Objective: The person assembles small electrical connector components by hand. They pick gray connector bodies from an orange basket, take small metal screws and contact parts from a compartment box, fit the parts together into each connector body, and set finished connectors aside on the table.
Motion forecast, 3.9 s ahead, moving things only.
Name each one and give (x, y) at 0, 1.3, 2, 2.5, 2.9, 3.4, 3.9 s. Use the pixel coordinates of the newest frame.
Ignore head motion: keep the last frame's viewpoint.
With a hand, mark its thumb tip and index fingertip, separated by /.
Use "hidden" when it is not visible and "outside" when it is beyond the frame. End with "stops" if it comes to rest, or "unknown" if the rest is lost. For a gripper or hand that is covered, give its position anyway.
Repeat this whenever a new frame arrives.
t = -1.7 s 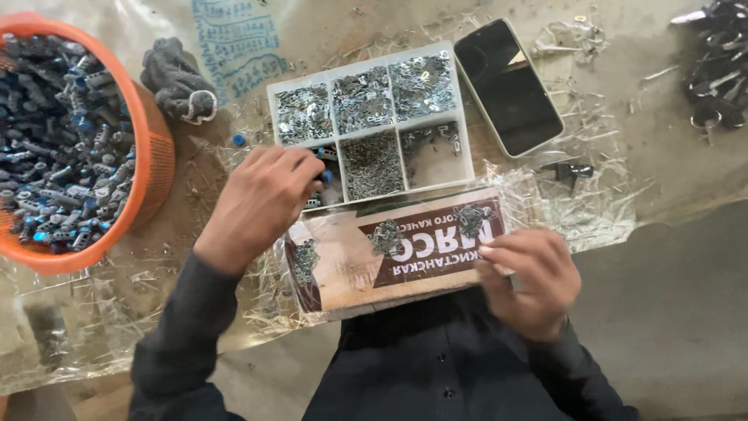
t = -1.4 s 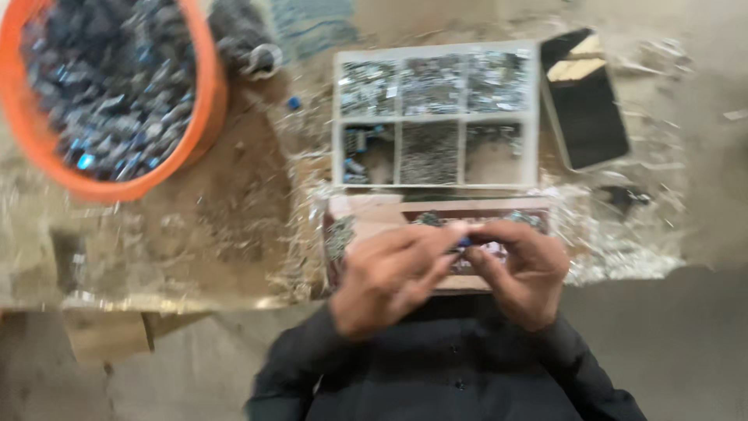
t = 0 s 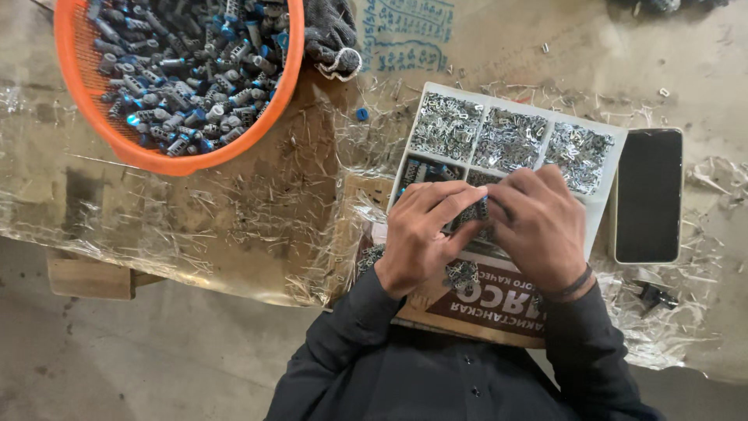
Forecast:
gray connector body with blue cap: (480, 208) (482, 212) (480, 213) (481, 215) (487, 217) (484, 217) (494, 230)
left hand: (479, 226)/(480, 189) (480, 227)/(481, 196) (479, 225)/(476, 196) (480, 227)/(481, 201) (483, 230)/(482, 200) (480, 229)/(484, 202) (487, 240)/(490, 217)
right hand: (493, 201)/(491, 192) (490, 204)/(491, 190) (495, 212)/(497, 209) (491, 215)/(496, 211) (500, 214)/(503, 215) (492, 224)/(498, 217) (499, 239)/(506, 224)

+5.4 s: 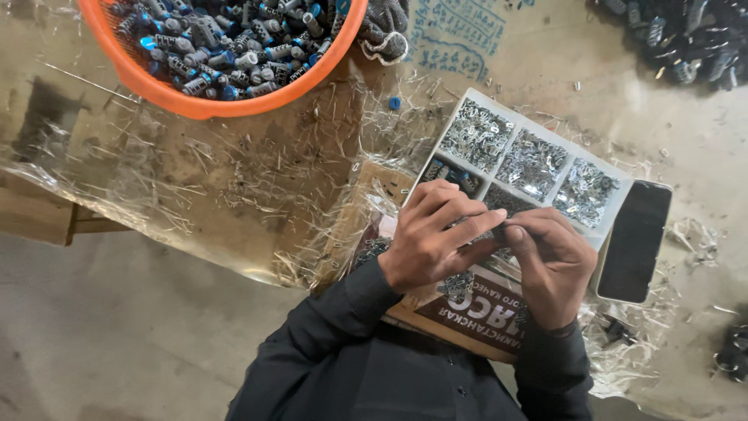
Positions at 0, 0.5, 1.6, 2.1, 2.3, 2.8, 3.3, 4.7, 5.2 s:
gray connector body with blue cap: (499, 232) (502, 231) (496, 231) (497, 229) (497, 231) (492, 234) (473, 301) (362, 298) (372, 309)
left hand: (496, 243)/(500, 213) (495, 243)/(504, 214) (495, 245)/(502, 212) (493, 244)/(498, 212) (491, 240)/(499, 213) (488, 245)/(492, 216) (472, 324)/(487, 285) (370, 317)/(359, 280) (379, 329)/(372, 291)
right hand: (511, 227)/(512, 224) (516, 227)/(512, 224) (524, 232)/(527, 222) (515, 236)/(522, 226) (510, 237)/(518, 224) (519, 230)/(531, 214) (479, 361)/(488, 342) (389, 331)/(408, 304) (407, 349)/(410, 321)

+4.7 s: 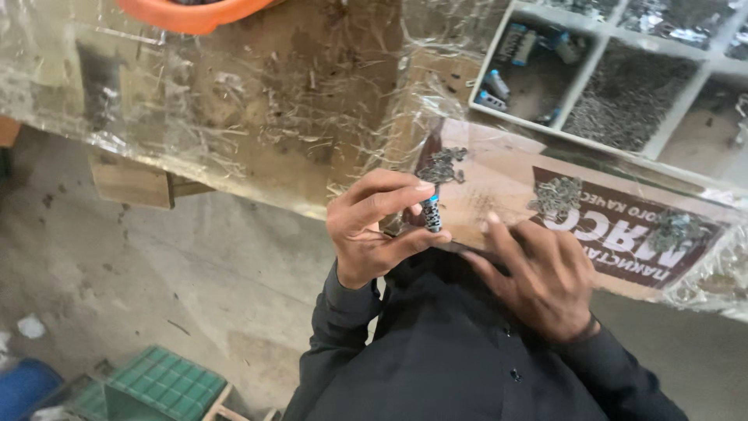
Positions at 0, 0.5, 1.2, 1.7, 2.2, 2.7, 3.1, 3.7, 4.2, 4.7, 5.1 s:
gray connector body with blue cap: (431, 213) (445, 225) (563, 292) (564, 289) (560, 270) (541, 251) (549, 258) (570, 276) (562, 275) (411, 206) (466, 239)
left hand: (444, 235)/(426, 190) (457, 248)/(443, 203) (550, 310)/(573, 272) (547, 297)/(576, 269) (547, 284)/(575, 259) (535, 270)/(543, 234) (543, 278)/(553, 240) (555, 292)/(575, 258) (554, 290)/(578, 261) (425, 226)/(402, 191) (476, 258)/(462, 224)
right hand: (471, 253)/(493, 219) (495, 271)/(497, 240) (587, 283)/(612, 278) (576, 279)/(592, 278) (577, 271)/(590, 254) (534, 255)/(570, 210) (556, 302)/(558, 284) (580, 275)/(607, 282) (573, 278)/(588, 258) (451, 242)/(469, 192) (497, 290)/(491, 276)

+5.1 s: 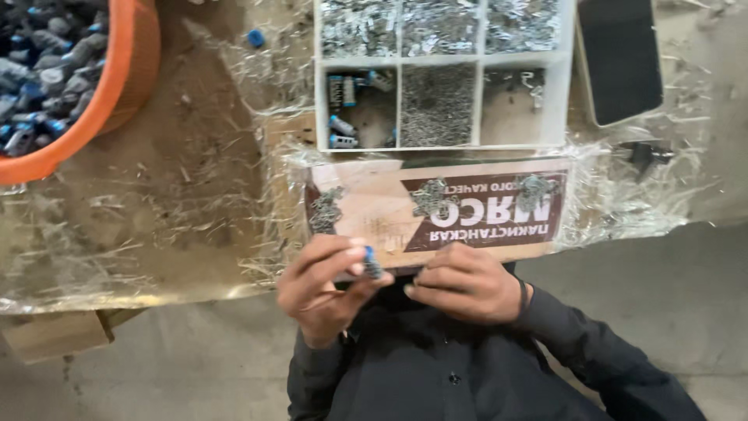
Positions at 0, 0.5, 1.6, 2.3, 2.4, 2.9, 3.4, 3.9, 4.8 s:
gray connector body with blue cap: (370, 263) (465, 266) (468, 258) (476, 264) (476, 265) (488, 272) (487, 266) (483, 264) (483, 260)
left hand: (388, 276)/(359, 252) (463, 281)/(460, 248) (472, 281)/(465, 241) (478, 283)/(474, 248) (478, 284)/(474, 249) (487, 291)/(484, 255) (486, 284)/(482, 247) stops
right hand: (427, 295)/(413, 286) (480, 266)/(497, 265) (504, 256)/(532, 228) (483, 271)/(519, 225) (484, 271)/(508, 230) (522, 259)/(531, 254) (496, 259)/(512, 262) (493, 257)/(499, 253) (502, 262)/(514, 248)

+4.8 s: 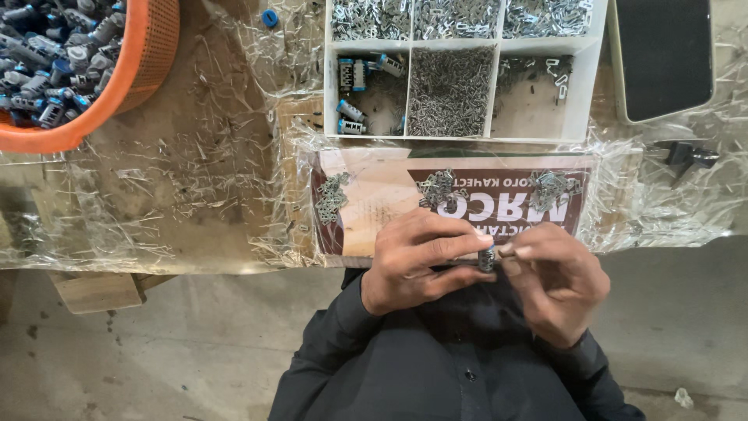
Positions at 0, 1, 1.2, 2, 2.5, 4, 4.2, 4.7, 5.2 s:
gray connector body with blue cap: (486, 257) (486, 254) (488, 257) (441, 233) (447, 238) (443, 256) (454, 261) (481, 269) (472, 263)
left hand: (485, 277)/(485, 240) (483, 276)/(482, 235) (482, 275)/(486, 237) (448, 253)/(436, 216) (451, 252)/(439, 219) (456, 275)/(431, 240) (468, 281)/(447, 247) (479, 287)/(474, 252) (474, 281)/(465, 247)
right hand: (510, 260)/(523, 247) (501, 259)/(503, 250) (501, 251)/(509, 244) (505, 253)/(517, 236) (477, 270)/(470, 247) (505, 271)/(507, 257) (501, 280)/(497, 274) (510, 269)/(527, 268) (518, 247)/(532, 250)

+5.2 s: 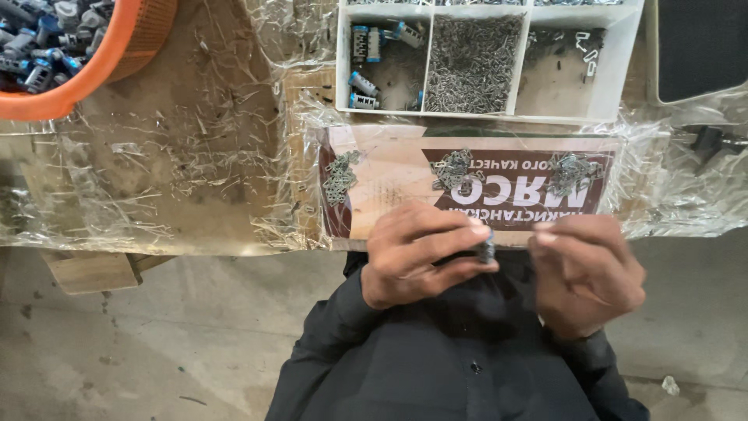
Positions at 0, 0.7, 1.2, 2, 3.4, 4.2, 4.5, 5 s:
gray connector body with blue cap: (486, 247) (470, 243) (495, 257) (494, 260) (524, 277) (464, 244) (472, 244) (479, 245)
left hand: (487, 266)/(480, 229) (479, 265)/(463, 226) (490, 271)/(492, 239) (492, 273)/(496, 240) (517, 290)/(519, 257) (472, 260)/(455, 226) (476, 262)/(466, 227) (475, 257)/(474, 229)
right hand: (531, 232)/(546, 236) (491, 280)/(496, 274) (505, 253)/(519, 250) (505, 264)/(511, 251) (514, 275)/(527, 249) (508, 268)/(514, 258) (503, 239)/(510, 236) (488, 249)/(501, 243)

